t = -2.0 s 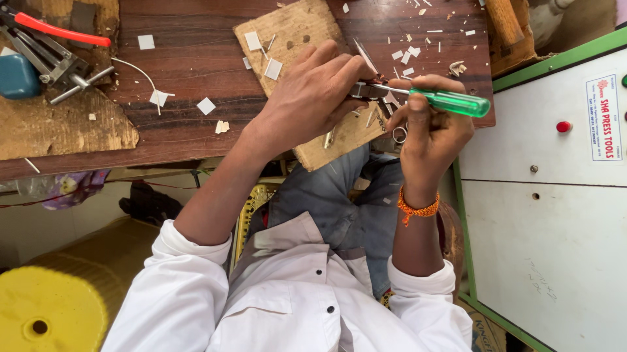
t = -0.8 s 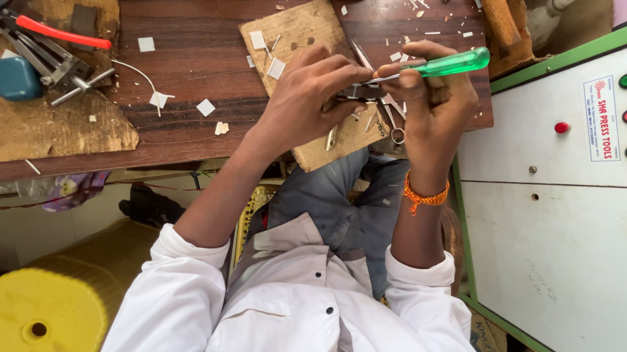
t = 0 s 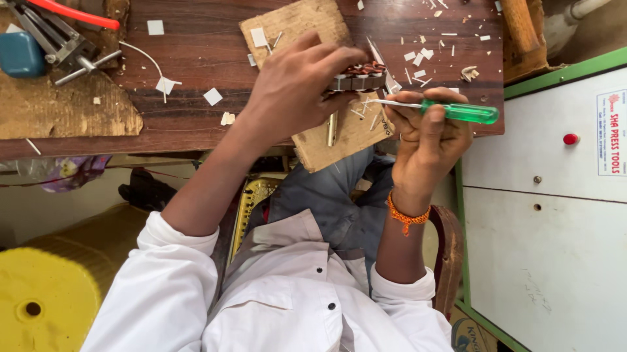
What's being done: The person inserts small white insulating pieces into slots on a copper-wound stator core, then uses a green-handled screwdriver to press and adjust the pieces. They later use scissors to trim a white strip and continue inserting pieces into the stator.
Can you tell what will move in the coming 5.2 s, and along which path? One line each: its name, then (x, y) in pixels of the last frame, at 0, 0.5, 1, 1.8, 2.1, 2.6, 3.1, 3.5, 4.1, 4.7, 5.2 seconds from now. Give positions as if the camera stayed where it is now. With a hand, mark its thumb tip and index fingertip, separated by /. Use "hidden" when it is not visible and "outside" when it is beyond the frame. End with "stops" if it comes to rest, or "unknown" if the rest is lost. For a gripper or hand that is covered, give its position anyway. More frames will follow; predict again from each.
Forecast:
green-handled screwdriver: (439, 110) (427, 101) (402, 135) (409, 128) (403, 137) (468, 140) (431, 125) (429, 118) (408, 127) (416, 120) (447, 113)
left hand: (352, 101)/(360, 55) (348, 109)/(353, 61) (361, 101)/(356, 67) (368, 102)/(376, 68) (371, 102)/(377, 70) (361, 104)/(361, 68) (362, 118)/(371, 64) (366, 104)/(371, 68) (364, 98)/(366, 66) (365, 103)/(369, 69) (369, 107)/(375, 68)
right hand: (439, 107)/(430, 91) (409, 93)/(410, 78) (383, 120)/(392, 107) (386, 116)/(396, 105) (385, 128)/(397, 115) (460, 134)/(464, 119) (414, 117)/(421, 104) (409, 111)/(419, 97) (392, 121)/(394, 108) (403, 118)/(403, 104) (429, 109)/(435, 95)

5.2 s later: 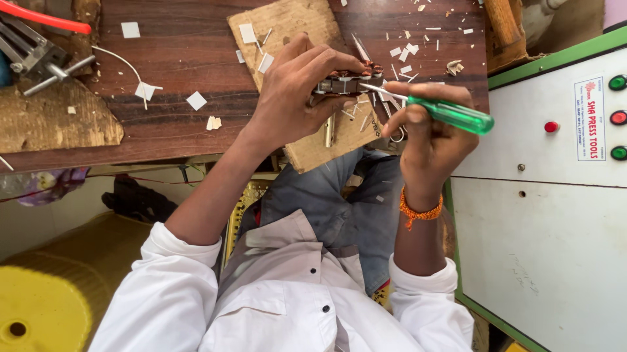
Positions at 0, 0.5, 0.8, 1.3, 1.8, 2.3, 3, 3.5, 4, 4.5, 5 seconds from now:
green-handled screwdriver: (434, 109) (410, 78) (418, 72) (429, 74) (423, 101) (398, 101) (392, 110) (391, 114) (362, 134) (417, 84) (408, 46)
copper-wound stator core: (342, 84) (341, 85) (340, 85) (339, 79) (323, 73) stops
left hand: (356, 104)/(360, 66) (351, 101)/(367, 65) (351, 102)/(362, 65) (339, 98)/(345, 43) (317, 87)/(316, 56) (336, 99)/(342, 55) (338, 92)/(344, 55) (336, 93)/(341, 57) (328, 92)/(341, 56) (336, 98)/(345, 53) (338, 96)/(346, 53)
right hand: (416, 106)/(421, 91) (382, 75)/(389, 66) (395, 70)/(391, 65) (423, 74)/(411, 62) (417, 100)/(409, 83) (383, 94)/(382, 80) (383, 110)/(380, 95) (376, 109)/(378, 97) (346, 121)/(355, 111) (400, 74)/(403, 63) (380, 48)/(384, 35)

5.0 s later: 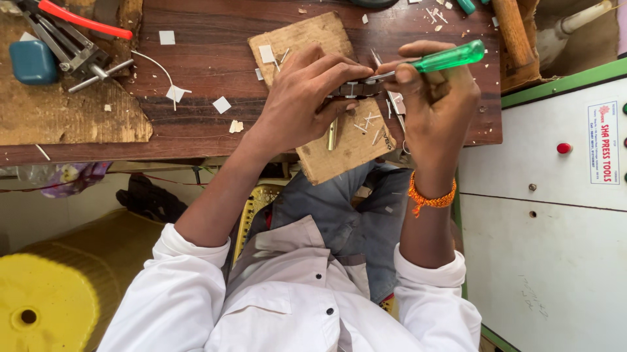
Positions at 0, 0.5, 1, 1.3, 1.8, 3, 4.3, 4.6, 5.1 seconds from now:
green-handled screwdriver: (429, 64) (421, 72) (422, 74) (428, 79) (421, 108) (405, 126) (420, 73) (414, 85) (429, 85)
left hand: (357, 107)/(369, 68) (358, 108)/(367, 71) (358, 109)/(376, 70) (340, 103)/(339, 51) (333, 107)/(336, 69) (344, 103)/(347, 73) (352, 107)/(358, 70) (353, 109)/(362, 71) (358, 113)/(369, 76)
right hand: (402, 65)/(406, 52) (397, 74)/(404, 51) (398, 74)/(402, 59) (425, 76)/(412, 65) (413, 104)/(406, 91) (391, 117)/(392, 112) (393, 71)/(399, 61) (387, 80)/(398, 69) (409, 81)/(414, 71)

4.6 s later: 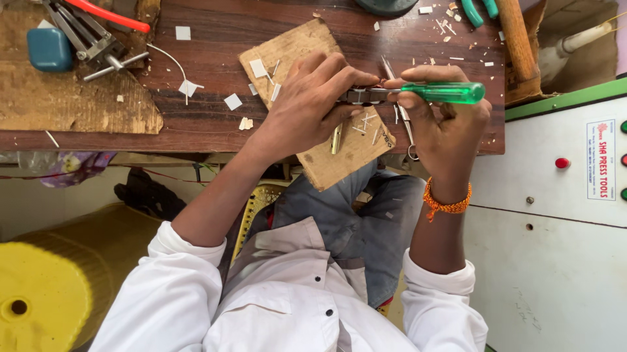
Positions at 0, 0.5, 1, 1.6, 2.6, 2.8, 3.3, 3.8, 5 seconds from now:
green-handled screwdriver: (426, 92) (440, 93) (448, 86) (424, 114) (366, 132) (364, 135) (385, 137) (399, 87) (413, 100)
copper-wound stator core: (353, 95) (357, 100) (359, 90) (315, 77) (319, 80) (318, 80) (318, 80) (322, 82) (333, 87)
left hand: (363, 113)/(374, 76) (368, 117)/(381, 81) (357, 106)/(375, 61) (317, 92)/(317, 57) (326, 94)/(326, 64) (326, 95)/(328, 65) (327, 99)/(331, 65) (333, 100)/(341, 66) (345, 105)/(352, 73)
right hand: (400, 86)/(411, 76) (422, 87)/(425, 78) (453, 85)/(448, 76) (426, 111)/(418, 102) (348, 123)/(358, 110) (344, 123)/(353, 115) (368, 128)/(379, 116) (383, 85)/(388, 74) (394, 96)/(399, 85)

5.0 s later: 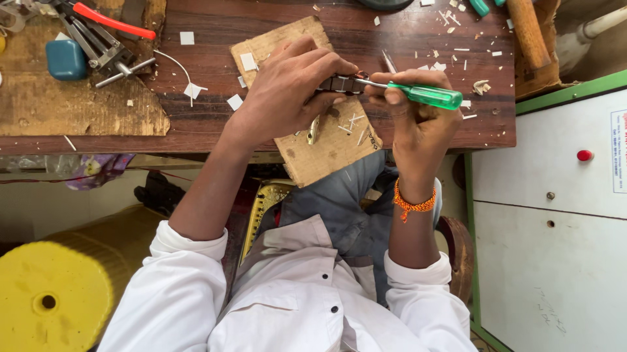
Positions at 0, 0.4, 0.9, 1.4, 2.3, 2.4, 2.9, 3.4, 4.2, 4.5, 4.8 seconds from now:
green-handled screwdriver: (411, 92) (412, 89) (404, 70) (429, 81) (387, 132) (388, 128) (381, 134) (380, 135) (403, 84) (405, 76) (407, 78)
left hand: (345, 100)/(351, 68) (346, 100)/(352, 68) (338, 99)/(348, 65) (329, 94)/(325, 59) (341, 100)/(345, 67) (341, 101)/(345, 66) (345, 102)/(353, 69) (344, 100)/(346, 67) (348, 105)/(359, 68) stops
right hand: (390, 89)/(397, 78) (396, 85)/(399, 74) (396, 67)/(396, 56) (433, 78)/(426, 69) (368, 124)/(382, 114) (368, 121)/(382, 111) (363, 127)/(377, 113) (363, 132)/(375, 118) (378, 85)/(385, 73) (393, 76)/(386, 65) (394, 75)/(386, 66)

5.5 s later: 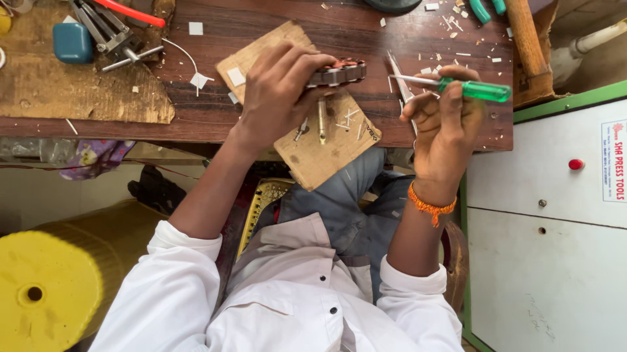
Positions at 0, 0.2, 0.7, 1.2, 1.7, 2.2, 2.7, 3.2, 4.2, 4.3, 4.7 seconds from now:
green-handled screwdriver: (455, 87) (427, 102) (394, 110) (379, 121) (378, 129) (375, 134) (412, 106) (405, 70) (406, 64) (405, 62) (436, 83)
copper-wound stator core: (326, 75) (322, 74) (319, 80) (325, 81) (328, 83) (327, 83) (326, 82) (328, 85) (328, 82) (330, 82) (338, 82)
left hand: (328, 89)/(326, 57) (326, 83)/(330, 54) (331, 103)/(327, 55) (336, 97)/(329, 68) (345, 100)/(340, 65) (341, 96)/(337, 62) (343, 100)/(342, 64) (345, 100)/(350, 67) (343, 100)/(346, 67) (343, 98)/(349, 62) (344, 101)/(355, 27)
right hand: (458, 85)/(443, 80) (423, 101)/(413, 90) (381, 107)/(381, 94) (358, 117)/(365, 101) (356, 120)/(367, 108) (353, 125)/(365, 113) (391, 100)/(401, 89) (374, 71)/(382, 54) (382, 64)/(387, 53) (385, 67)/(390, 53) (422, 82)/(421, 74)

